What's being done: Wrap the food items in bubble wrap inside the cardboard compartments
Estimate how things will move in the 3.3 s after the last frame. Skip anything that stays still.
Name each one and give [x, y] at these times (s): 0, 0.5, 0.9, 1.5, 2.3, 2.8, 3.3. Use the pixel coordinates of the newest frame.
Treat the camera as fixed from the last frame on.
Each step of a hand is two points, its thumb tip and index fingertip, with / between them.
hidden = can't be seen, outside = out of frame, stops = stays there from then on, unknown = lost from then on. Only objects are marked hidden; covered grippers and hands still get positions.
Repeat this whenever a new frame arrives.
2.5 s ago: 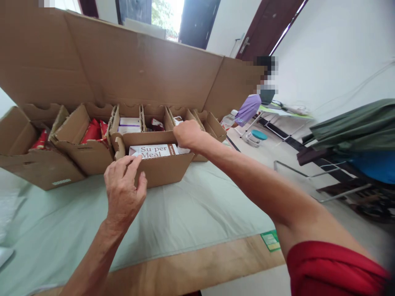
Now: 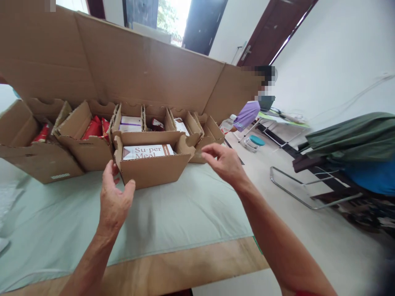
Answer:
cardboard bin with Super Meal box: [152, 162] [157, 168] [151, 190] [151, 183] [186, 202] [246, 222] [240, 157]
left hand: [132, 176]/[114, 157] [137, 183]/[132, 169] [124, 205]/[115, 185] [123, 202]/[110, 181] [163, 220]/[144, 201] unknown
right hand: [199, 152]/[196, 150] [182, 176]/[184, 171] [183, 196]/[184, 190] [189, 195]/[191, 187] [233, 228]/[219, 187] [253, 253]/[253, 233] [240, 173]/[239, 163]

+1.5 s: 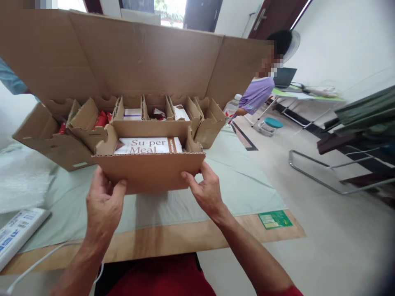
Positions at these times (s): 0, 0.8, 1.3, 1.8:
cardboard bin with Super Meal box: [150, 161] [184, 181] [248, 200] [243, 139]
left hand: [128, 178]/[116, 161] [166, 197]/[150, 182] unknown
right hand: [186, 172]/[188, 165] [232, 202]/[221, 168] [256, 227]/[258, 211] [244, 154]/[245, 145]

